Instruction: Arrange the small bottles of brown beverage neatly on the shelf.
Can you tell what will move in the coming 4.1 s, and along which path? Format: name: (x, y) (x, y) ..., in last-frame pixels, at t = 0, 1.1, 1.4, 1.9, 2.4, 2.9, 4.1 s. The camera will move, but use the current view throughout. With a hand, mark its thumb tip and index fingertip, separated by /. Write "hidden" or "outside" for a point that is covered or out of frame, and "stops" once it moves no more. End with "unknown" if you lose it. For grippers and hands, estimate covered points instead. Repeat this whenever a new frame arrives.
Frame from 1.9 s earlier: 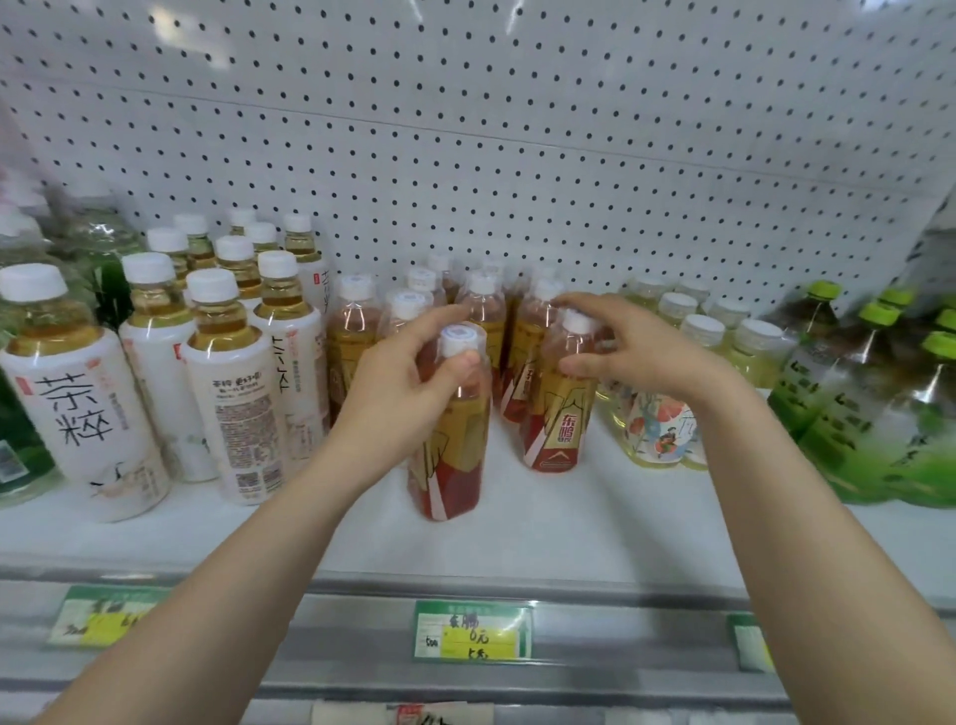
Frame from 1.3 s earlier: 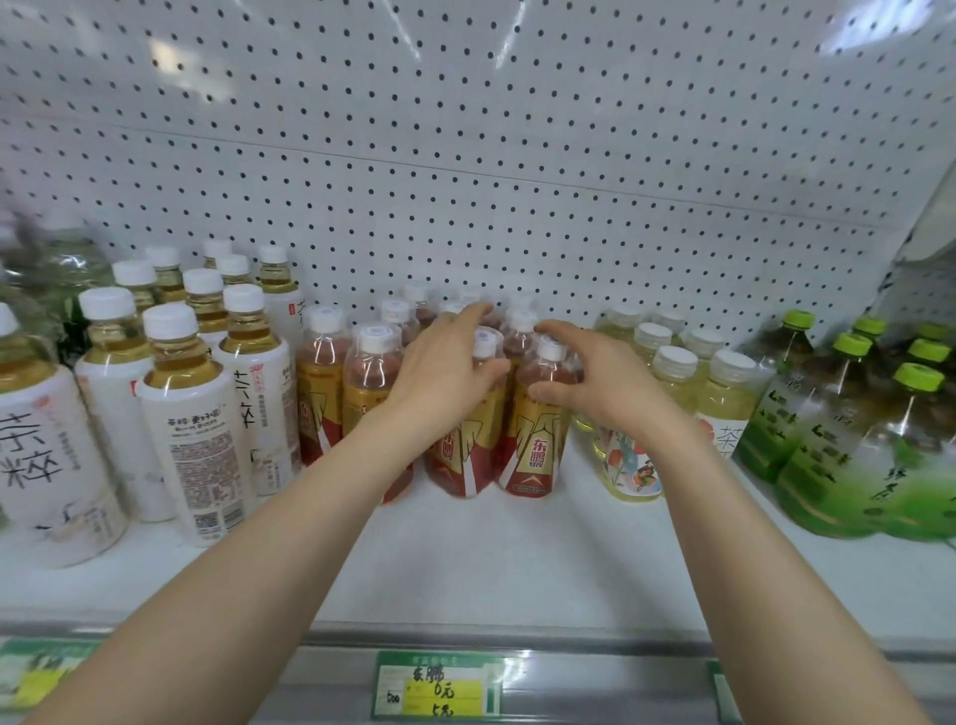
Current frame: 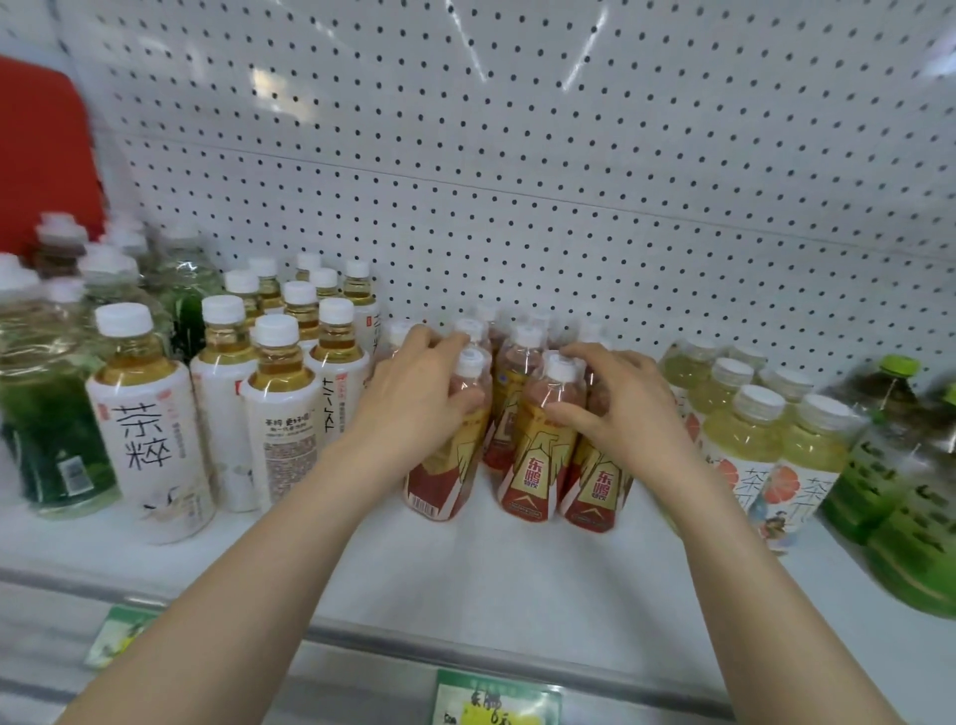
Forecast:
small brown beverage bottle: (541, 441) (546, 440) (547, 439) (533, 422) stops
small brown beverage bottle: (602, 466) (603, 468) (603, 463) (604, 461) (592, 450) (584, 446) (584, 447)
small brown beverage bottle: (451, 441) (482, 425) (476, 412) (468, 394) (458, 403) (453, 410) (454, 384)
small brown beverage bottle: (390, 359) (413, 470) (477, 476) (477, 472) (477, 472) (477, 472) (464, 471)
left hand: (482, 386)/(462, 325) (463, 411)/(460, 363) (530, 395)/(536, 366) (527, 363)/(502, 334) (468, 364)/(507, 344) (422, 360)/(415, 352) (500, 480)/(440, 380)
right hand: (546, 403)/(565, 346) (551, 411)/(567, 350) (567, 388)/(573, 350) (560, 395)/(570, 352) (601, 375)/(618, 351) (589, 378)/(609, 368) (587, 393)/(632, 357)

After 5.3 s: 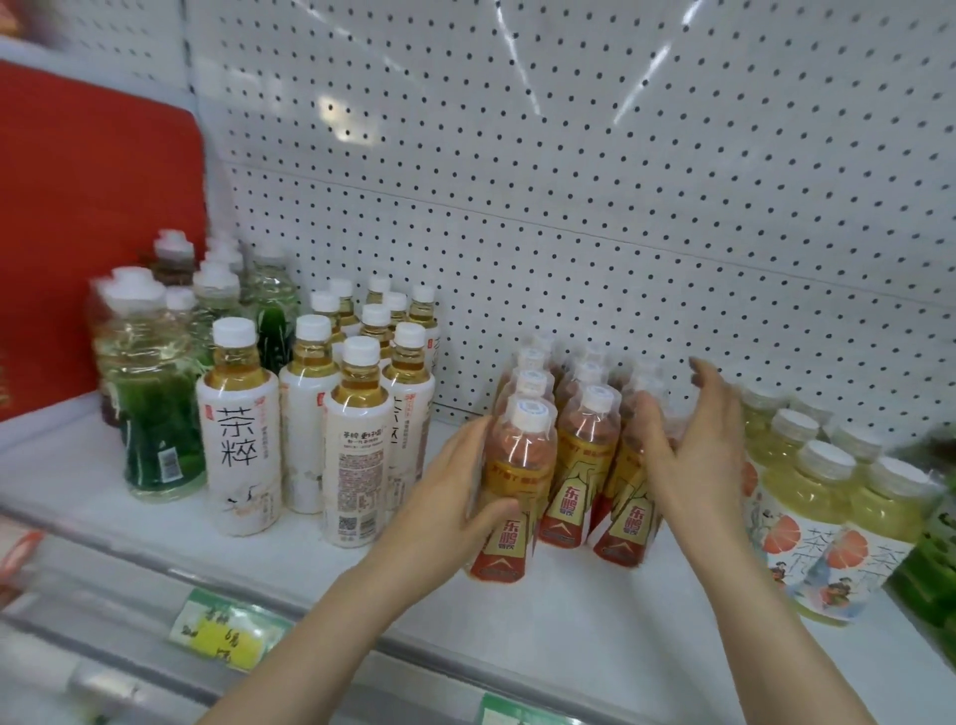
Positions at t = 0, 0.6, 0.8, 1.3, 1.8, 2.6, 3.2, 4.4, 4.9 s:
small brown beverage bottle: (635, 493) (643, 463) stops
white-label tea bottle: (241, 431) (241, 431) (241, 431) (241, 431) (241, 431) (216, 433) (212, 454) (205, 436) (205, 436)
white-label tea bottle: (357, 445) (357, 445) (357, 445) (357, 445) (357, 445) (328, 461) (285, 474) (279, 452) (279, 452)
white-label tea bottle: (309, 416) (309, 416) (309, 416) (303, 417) (289, 415) (261, 378) stops
white-label tea bottle: (406, 416) (406, 403) (404, 403) (400, 393) (395, 387) (310, 380) stops
white-label tea bottle: hidden (301, 320) (301, 320) (301, 320) (301, 320) (301, 320) (301, 320) (324, 331) (320, 344)
left hand: (526, 497)/(510, 411) (232, 373)/(242, 324) (258, 313)/(280, 286) (313, 335)/(338, 306) (299, 321)/(296, 299) (220, 356)/(244, 312) (219, 374)/(252, 335) (323, 296)/(344, 273) (336, 255)/(341, 246)
right hand: (648, 395)/(694, 362) (382, 337)/(402, 319) (365, 327)/(395, 326) (359, 323)/(372, 319) (369, 342)/(385, 326) (299, 374)/(317, 354) (250, 384)/(284, 370) (352, 322)/(371, 308) (384, 285)/(407, 282)

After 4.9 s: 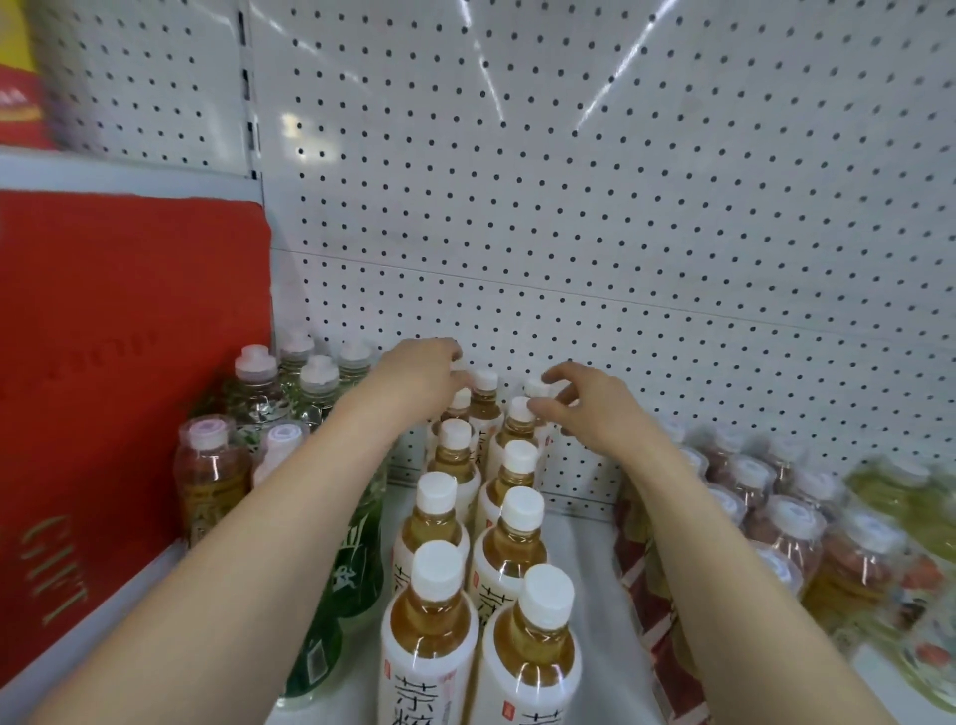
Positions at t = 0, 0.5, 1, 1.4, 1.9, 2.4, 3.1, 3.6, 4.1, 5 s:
small brown beverage bottle: (212, 481) (212, 481) (212, 481) (220, 492) (230, 505) (69, 628) (74, 625) (66, 609) (129, 601) (118, 614)
small brown beverage bottle: (281, 444) (281, 444) (281, 444) (281, 444) (281, 444) (283, 474) (286, 519) (266, 605) (312, 626) (312, 626)
white-label tea bottle: (456, 419) (482, 438) (477, 434) (477, 434) hidden hidden hidden hidden hidden hidden
green sports drink bottle: (303, 598) (303, 598) (303, 598) (303, 598) (241, 634) (109, 661) (24, 643) (24, 643) (24, 643) hidden
green sports drink bottle: (356, 538) (356, 538) (356, 538) (356, 538) (356, 538) (356, 538) (356, 538) (356, 538) (321, 495) (265, 524)
green sports drink bottle: (257, 401) (257, 401) (257, 401) (257, 401) (257, 401) (257, 401) (257, 401) (257, 401) (257, 401) (229, 480)
left hand: (471, 372)/(460, 352) (495, 408)/(496, 388) (477, 448)/(483, 412) (272, 433)/(268, 380) (242, 474)/(210, 432) (5, 606)/outside (46, 586)/(25, 518) (42, 569)/(16, 508) (130, 550)/(104, 493) (192, 399)/(183, 341)
right hand: (525, 400)/(538, 387) (521, 429)/(535, 424) (497, 471)/(526, 469) (513, 422)/(511, 399) (221, 527)/(268, 441) (151, 502)/(201, 427) (258, 458)/(268, 438) (162, 571)/(243, 530) (315, 421)/(372, 380) (260, 425)/(296, 395)

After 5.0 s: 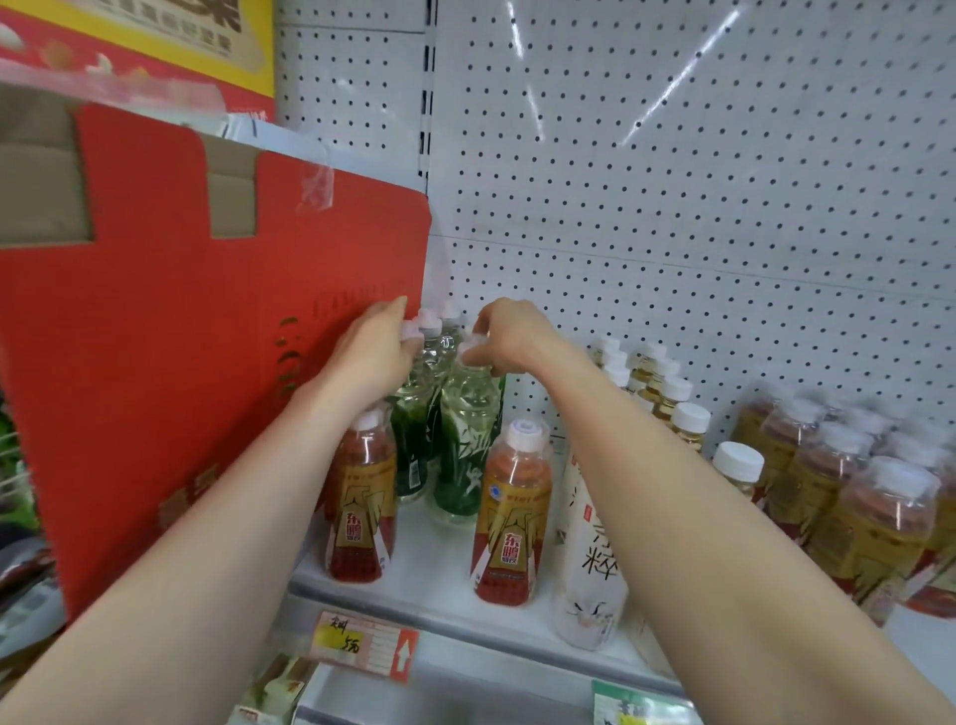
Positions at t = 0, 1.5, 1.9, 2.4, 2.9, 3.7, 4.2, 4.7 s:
small brown beverage bottle: (361, 496) (364, 478) (442, 569) outside (942, 634) (943, 578) (881, 556) (868, 549)
small brown beverage bottle: (511, 513) (489, 490) (600, 588) outside outside outside outside outside
left hand: (414, 335)/(400, 293) (397, 468)/(349, 414) (495, 540)/(436, 472) outside outside/(936, 537) outside (929, 532)/(886, 442) outside/(851, 455)
right hand: (463, 356)/(480, 339) (455, 455)/(513, 407) (589, 533)/(630, 464) outside outside outside outside outside

